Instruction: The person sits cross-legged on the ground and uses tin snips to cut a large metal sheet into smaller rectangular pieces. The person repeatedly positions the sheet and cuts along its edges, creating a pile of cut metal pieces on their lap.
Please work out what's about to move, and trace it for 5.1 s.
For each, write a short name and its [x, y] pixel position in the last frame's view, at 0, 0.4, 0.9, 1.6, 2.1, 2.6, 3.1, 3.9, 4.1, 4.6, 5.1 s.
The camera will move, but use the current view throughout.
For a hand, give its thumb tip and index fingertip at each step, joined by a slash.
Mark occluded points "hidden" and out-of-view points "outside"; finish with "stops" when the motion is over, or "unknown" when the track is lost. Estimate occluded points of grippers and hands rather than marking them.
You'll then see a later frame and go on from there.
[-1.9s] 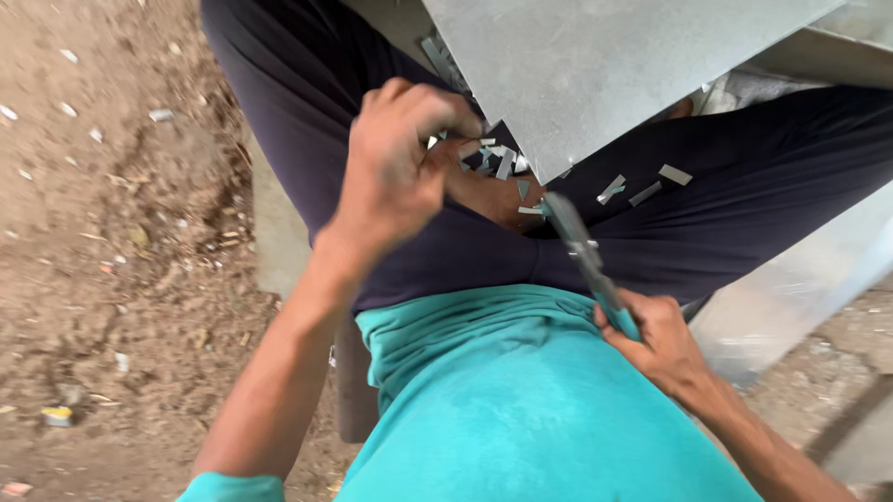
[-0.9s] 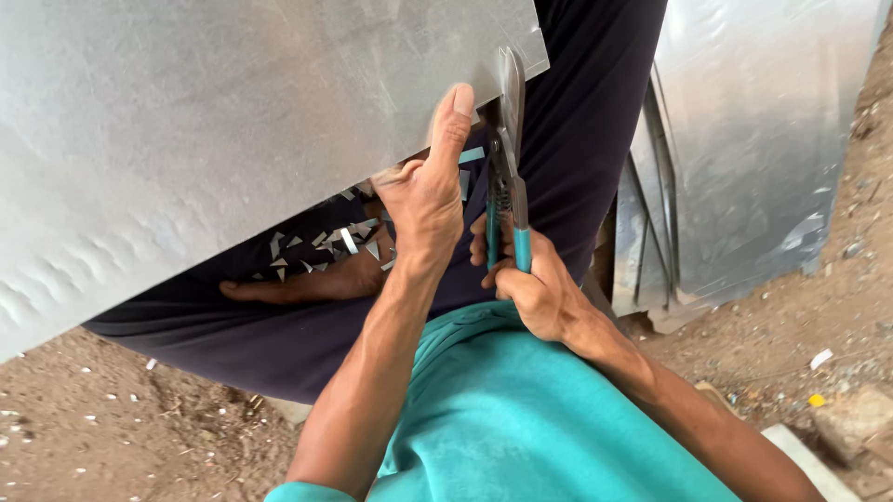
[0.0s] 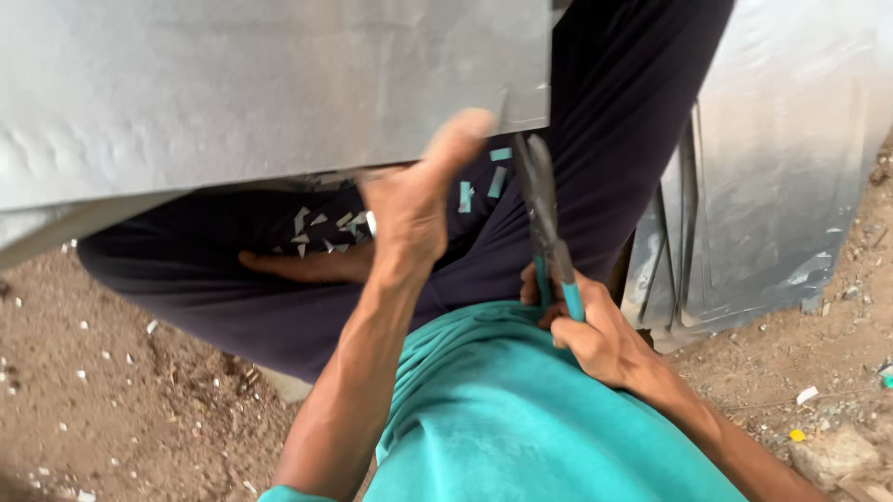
tin snips with teal handles: [548, 237] [529, 197] [537, 221] [536, 225] [491, 211] [543, 208] [495, 238] [425, 238] [457, 246] [483, 232] [482, 217]
rectangular galvanized metal sheet: [265, 77] [268, 93] [245, 104] [274, 117] [267, 136] [167, 139] [184, 118] [264, 163] [247, 187] [261, 169] [251, 178]
left hand: [478, 124]/[468, 111] [491, 130]/[486, 118] [510, 130]/[487, 107] [339, 187]/[347, 179] [331, 239]/[298, 196] [158, 197]/[207, 194] [223, 246]/[235, 228] [209, 221]/[246, 255] [214, 227]/[278, 262] [399, 176]/[401, 154] [389, 177]/[389, 154]
right hand: [556, 322]/[520, 275] [545, 299]/[515, 253] [553, 300]/[535, 284] [584, 297]/[559, 268] [558, 290]/[532, 247] [593, 264]/[594, 258] [548, 313]/[530, 297] [486, 305]/[486, 301] [514, 317]/[506, 299] [489, 340]/[469, 277] [490, 307]/[480, 295]

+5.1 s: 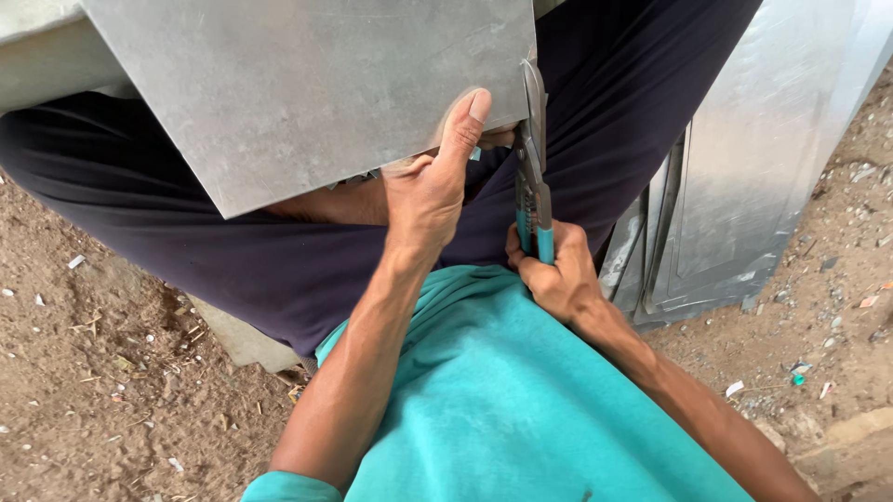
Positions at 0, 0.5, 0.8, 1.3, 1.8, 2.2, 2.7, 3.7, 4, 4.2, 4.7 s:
tin snips with teal handles: [534, 174] [546, 201] [562, 189] [559, 176] [562, 165] [538, 239] [461, 218] [574, 236] [567, 222] [536, 237] [502, 212]
rectangular galvanized metal sheet: [321, 77] [257, 65] [209, 72] [367, 36] [398, 54] [381, 63] outside [461, 38] [474, 44] [559, 29] [587, 27]
left hand: [476, 103]/[470, 83] [455, 116]/[445, 118] [390, 145]/[376, 130] [546, 84]/[535, 66] [561, 78]/[552, 63] [345, 143]/[345, 127] [339, 215]/[282, 151] [446, 178]/[437, 172] [288, 143]/[284, 122] [394, 167]/[390, 141] [419, 171]/[376, 168]
right hand: [530, 266]/[517, 255] [566, 267]/[560, 261] [566, 268]/[555, 268] [539, 276]/[517, 245] [534, 261]/[519, 248] [590, 315]/[548, 275] [531, 311]/[484, 257] [604, 310]/[597, 308] [591, 305]/[585, 307] [566, 319]/[549, 293] [547, 289]/[537, 279]

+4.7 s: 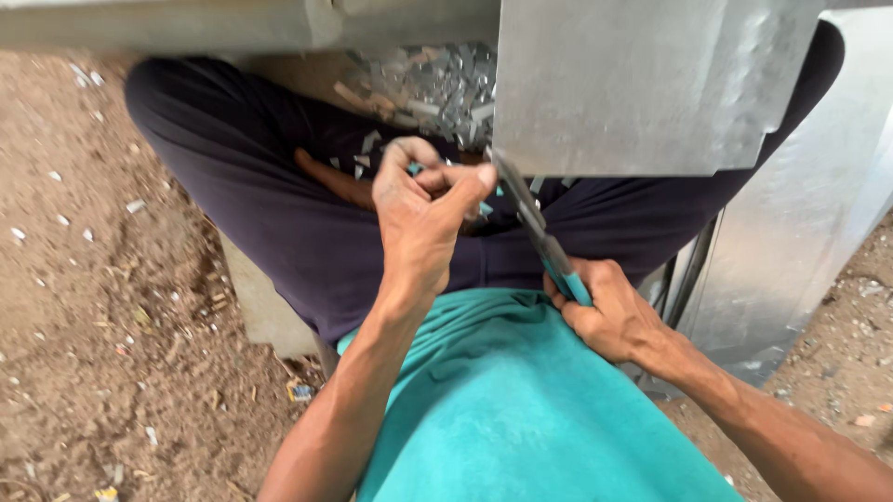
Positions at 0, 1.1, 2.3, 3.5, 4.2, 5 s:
tin snips with teal handles: [540, 231] [577, 245] [574, 244] [497, 188] [463, 207] [525, 203]
rectangular galvanized metal sheet: [649, 77] [888, 231] [796, 193] stops
scratched galvanized metal sheet: hidden outside hidden outside outside [316, 110]
left hand: [485, 175]/[444, 167] [813, 425]/[814, 397] unknown
right hand: [574, 311]/[563, 300] [588, 324]/[584, 314] [592, 312]/[580, 310] [552, 286]/[510, 250] [489, 294]/[481, 291] [515, 312]/[491, 240]

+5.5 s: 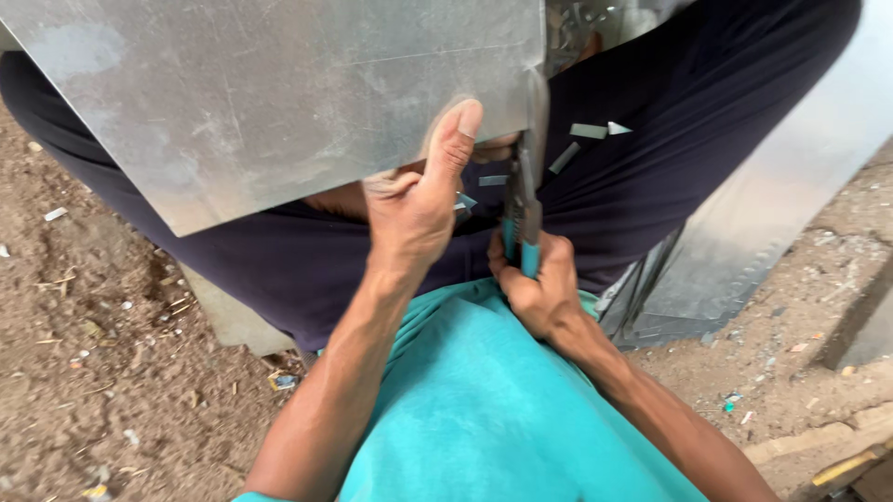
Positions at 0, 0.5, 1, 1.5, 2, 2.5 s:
tin snips with teal handles: [527, 188] [537, 189] [564, 186] [568, 167] [540, 226] [465, 180]
scratched galvanized metal sheet: [286, 84] [185, 45] [386, 21] [386, 29] [283, 96] [244, 111]
left hand: [461, 131]/[464, 115] [456, 93]/[444, 89] [504, 93]/[506, 87] [553, 85]/[547, 65] [284, 161]/[286, 154] [304, 236]/[224, 170]
right hand: [513, 272]/[500, 256] [547, 264]/[542, 257] [540, 292]/[514, 249] [540, 267]/[524, 253] [598, 307]/[553, 264] [555, 263]/[507, 223]

